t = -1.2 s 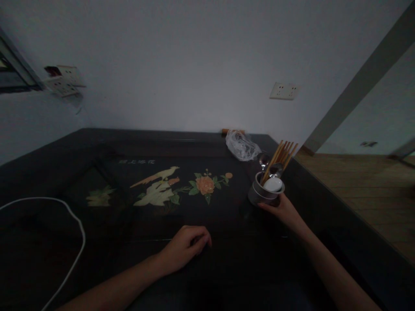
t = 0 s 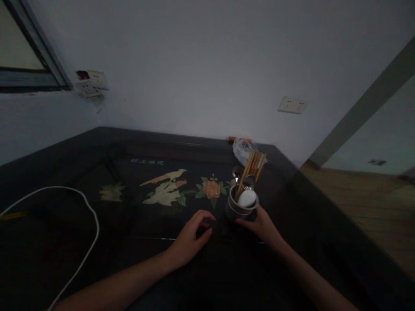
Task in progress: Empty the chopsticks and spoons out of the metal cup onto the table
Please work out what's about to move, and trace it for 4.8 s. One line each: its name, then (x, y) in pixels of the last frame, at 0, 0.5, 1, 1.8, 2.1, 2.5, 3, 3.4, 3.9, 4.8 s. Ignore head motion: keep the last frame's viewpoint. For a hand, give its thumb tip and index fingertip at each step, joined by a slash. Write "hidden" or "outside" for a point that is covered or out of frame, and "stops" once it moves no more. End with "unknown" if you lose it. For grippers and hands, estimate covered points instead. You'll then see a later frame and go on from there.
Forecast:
metal cup: (241, 206) (220, 208) (218, 211) stops
bunch of light chopsticks and metal spoon: hidden hidden hidden (216, 180) (216, 179) (216, 178) (217, 180) (215, 181) (216, 183) (152, 159)
left hand: (211, 230)/(215, 222) (209, 224)/(204, 200) (208, 223)/(204, 200) (213, 190)/(215, 183) (221, 191)/(221, 192) (219, 188)/(220, 191) (219, 189)/(219, 191) (216, 189)/(217, 189) (219, 191)/(218, 191) (154, 151)/(154, 153)
right hand: (236, 219)/(241, 200) (216, 224)/(219, 199) stops

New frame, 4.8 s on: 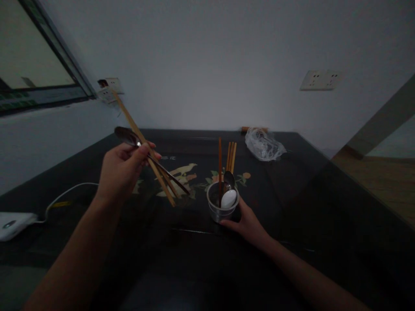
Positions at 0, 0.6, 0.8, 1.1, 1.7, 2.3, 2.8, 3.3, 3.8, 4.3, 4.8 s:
bunch of light chopsticks and metal spoon: (148, 154) (159, 192) (158, 195) (161, 197) (159, 202) (157, 202) (155, 202) (159, 202) stops
left hand: (152, 146)/(154, 148) (169, 182)/(163, 188) (170, 184)/(163, 191) (170, 186)/(166, 190) (172, 191)/(168, 192) (166, 189)/(161, 191) (161, 190)/(157, 191) (171, 183)/(171, 177) (217, 182)/(220, 175) (229, 189)/(230, 179) (227, 191)/(230, 183)

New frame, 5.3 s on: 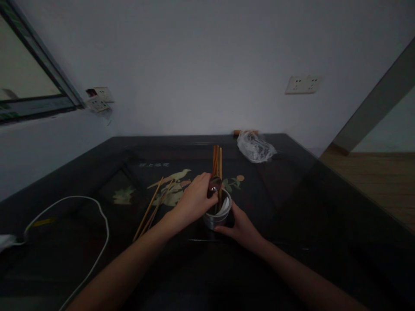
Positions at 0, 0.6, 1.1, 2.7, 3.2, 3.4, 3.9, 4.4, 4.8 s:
bunch of brown chopsticks and metal spoon: (215, 179) (215, 179) (218, 184) hidden (148, 205) stops
left hand: (214, 191)/(213, 188) (216, 192)/(212, 192) (221, 199)/(214, 199) unknown

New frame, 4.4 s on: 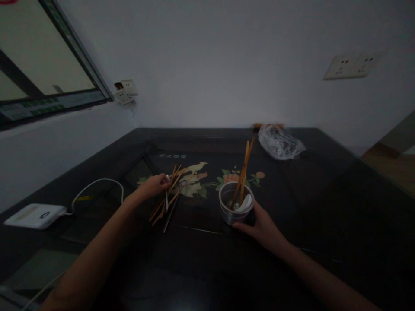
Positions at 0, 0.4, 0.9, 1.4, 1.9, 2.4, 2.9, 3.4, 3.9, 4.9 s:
pair of wooden chopsticks: (243, 175) (243, 175) (243, 175) (246, 174) (218, 145) (153, 177) (155, 191) (155, 197) stops
left hand: (170, 184)/(168, 184) (179, 178)/(177, 180) (226, 180)/(228, 178) (245, 178)/(244, 178) (223, 151)/(224, 152) (164, 164)/(162, 169) (162, 180)/(159, 182) (169, 168)/(164, 170) (246, 191)/(242, 195) (246, 197)/(244, 195)

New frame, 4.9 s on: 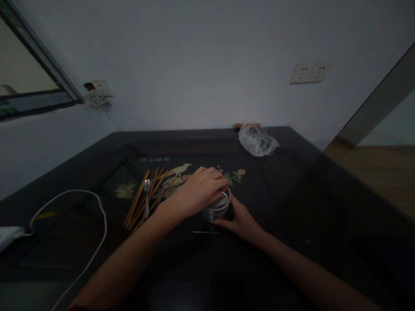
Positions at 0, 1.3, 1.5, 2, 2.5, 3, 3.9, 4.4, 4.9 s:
metal cup: (217, 208) (217, 201) (217, 201) (216, 202) (215, 202) (216, 202) (210, 188) (104, 179) (121, 182)
left hand: (223, 193)/(222, 192) (137, 177)/(139, 176) (138, 181)/(141, 178) (146, 183)/(147, 178) (149, 178)/(146, 177) (184, 182)/(189, 176) (209, 210)/(209, 179) (120, 182)/(101, 175) (132, 188)/(117, 180)
right hand: (215, 222)/(218, 190) (215, 220)/(218, 193) (215, 220)/(219, 192) (215, 220)/(218, 193) (214, 220)/(217, 193) (214, 221)/(217, 192) (215, 220)/(220, 188) (217, 216)/(217, 194) (218, 221)/(210, 205)

